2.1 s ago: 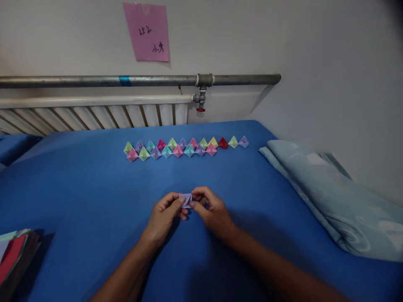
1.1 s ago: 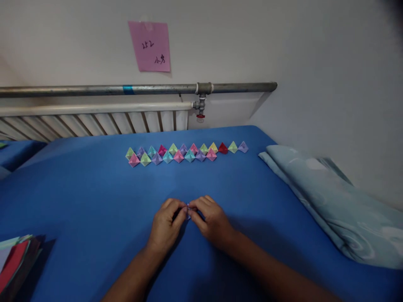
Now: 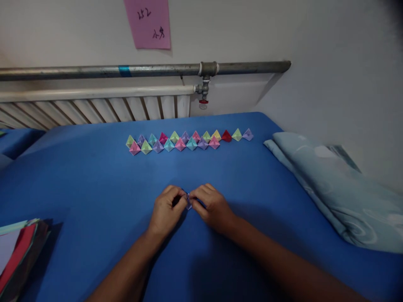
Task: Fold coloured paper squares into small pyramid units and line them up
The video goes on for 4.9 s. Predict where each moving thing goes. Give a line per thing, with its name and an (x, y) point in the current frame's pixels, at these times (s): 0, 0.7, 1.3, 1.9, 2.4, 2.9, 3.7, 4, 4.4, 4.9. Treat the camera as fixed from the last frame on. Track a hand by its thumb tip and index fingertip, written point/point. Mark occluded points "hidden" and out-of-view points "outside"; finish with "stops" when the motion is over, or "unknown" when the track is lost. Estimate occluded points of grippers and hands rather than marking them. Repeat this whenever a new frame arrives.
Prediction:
purple origami unit: (189, 201) (189, 201) (189, 200) (190, 197) (192, 200) (192, 207) (192, 208) (193, 209) (187, 197) (195, 207)
left hand: (184, 195)/(187, 200) (180, 193)/(186, 194) (187, 200)/(189, 197) (185, 197)/(186, 190) (189, 201)/(194, 193) (188, 200)/(194, 192) (189, 200)/(192, 201) (188, 199)/(189, 202) (181, 195)/(182, 190) (185, 201)/(188, 194)
right hand: (192, 198)/(189, 202) (200, 201)/(198, 206) (201, 201)/(200, 206) (198, 199)/(198, 201) (198, 201)/(192, 199) (195, 200)/(195, 205) (195, 202)/(198, 209) (194, 200)/(195, 205) (198, 202)/(194, 200) (204, 196)/(195, 199)

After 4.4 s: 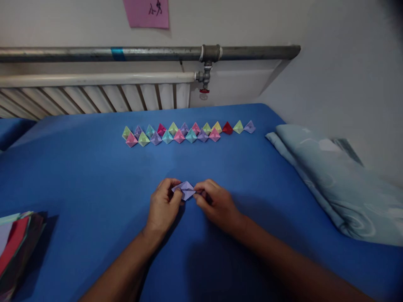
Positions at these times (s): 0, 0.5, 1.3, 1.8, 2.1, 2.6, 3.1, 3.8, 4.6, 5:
purple origami unit: (186, 190) (194, 200) (194, 201) (192, 205) stops
left hand: (180, 188)/(180, 183) (184, 194)/(187, 187) (189, 200)/(192, 195) (188, 204)/(190, 194) (186, 199)/(191, 193) (185, 197)/(190, 200) (185, 194)/(187, 200) (186, 199)/(188, 199) (186, 211)/(187, 216) (180, 203)/(182, 201)
right hand: (197, 195)/(193, 193) (203, 190)/(194, 192) (199, 199)/(195, 199) (196, 201)/(196, 204) (195, 200)/(197, 205) (194, 196)/(197, 201) (194, 195)/(196, 198) (195, 194)/(196, 198) (195, 193)/(196, 197) (206, 193)/(204, 197)

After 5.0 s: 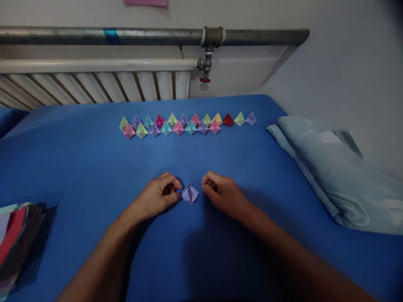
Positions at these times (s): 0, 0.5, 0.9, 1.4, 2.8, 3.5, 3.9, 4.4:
purple origami unit: (190, 194) (189, 193) (190, 194) (193, 192) (192, 183) stops
left hand: (179, 194)/(181, 192) (181, 185)/(185, 180) (179, 183)/(184, 178) (180, 184)/(185, 181) (178, 184)/(186, 182) (185, 192)/(190, 192) (185, 193)/(190, 194) (183, 192)/(191, 190)
right hand: (204, 185)/(203, 188) (194, 209)/(191, 203) (199, 202)/(197, 207) (209, 191)/(201, 195) (207, 184)/(199, 181) (198, 195)/(193, 194) (197, 194)/(193, 195) (198, 193)/(191, 190)

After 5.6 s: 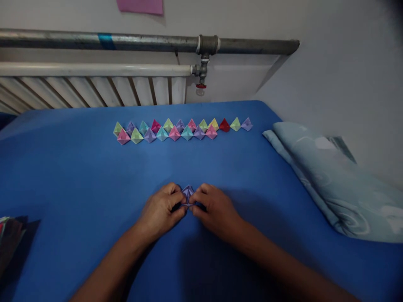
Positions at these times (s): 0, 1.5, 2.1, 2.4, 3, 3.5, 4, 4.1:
purple origami unit: (188, 196) (188, 196) (188, 195) (188, 195) (184, 198) (215, 168) (228, 137) (227, 133)
left hand: (183, 205)/(186, 206) (182, 191)/(180, 196) (183, 192)/(181, 196) (180, 192)/(179, 195) (175, 188)/(175, 189) stops
right hand: (194, 205)/(191, 207) (193, 191)/(195, 195) (193, 189)/(193, 192) (197, 191)/(196, 192) (187, 210)/(185, 210) (220, 176)/(215, 179) (234, 139)/(229, 141) (232, 136)/(227, 138)

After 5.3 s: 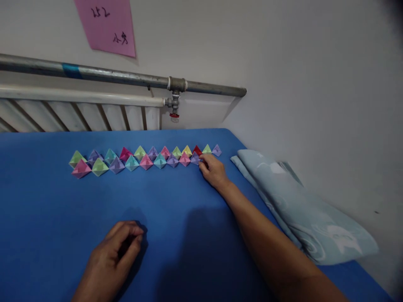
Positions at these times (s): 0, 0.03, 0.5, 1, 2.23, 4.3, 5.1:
left hand: (143, 236)/(144, 236) (143, 236)/(144, 236) (144, 235)/(144, 235) (143, 236)/(144, 235) (142, 235)/(144, 235) (131, 242)/(136, 245) (130, 244)/(135, 245)

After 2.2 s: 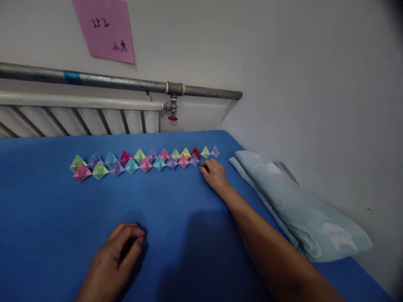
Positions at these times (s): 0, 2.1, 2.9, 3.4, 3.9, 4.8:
left hand: (143, 236)/(144, 236) (132, 244)/(137, 247) (131, 245)/(136, 247) outside/(84, 286) unknown

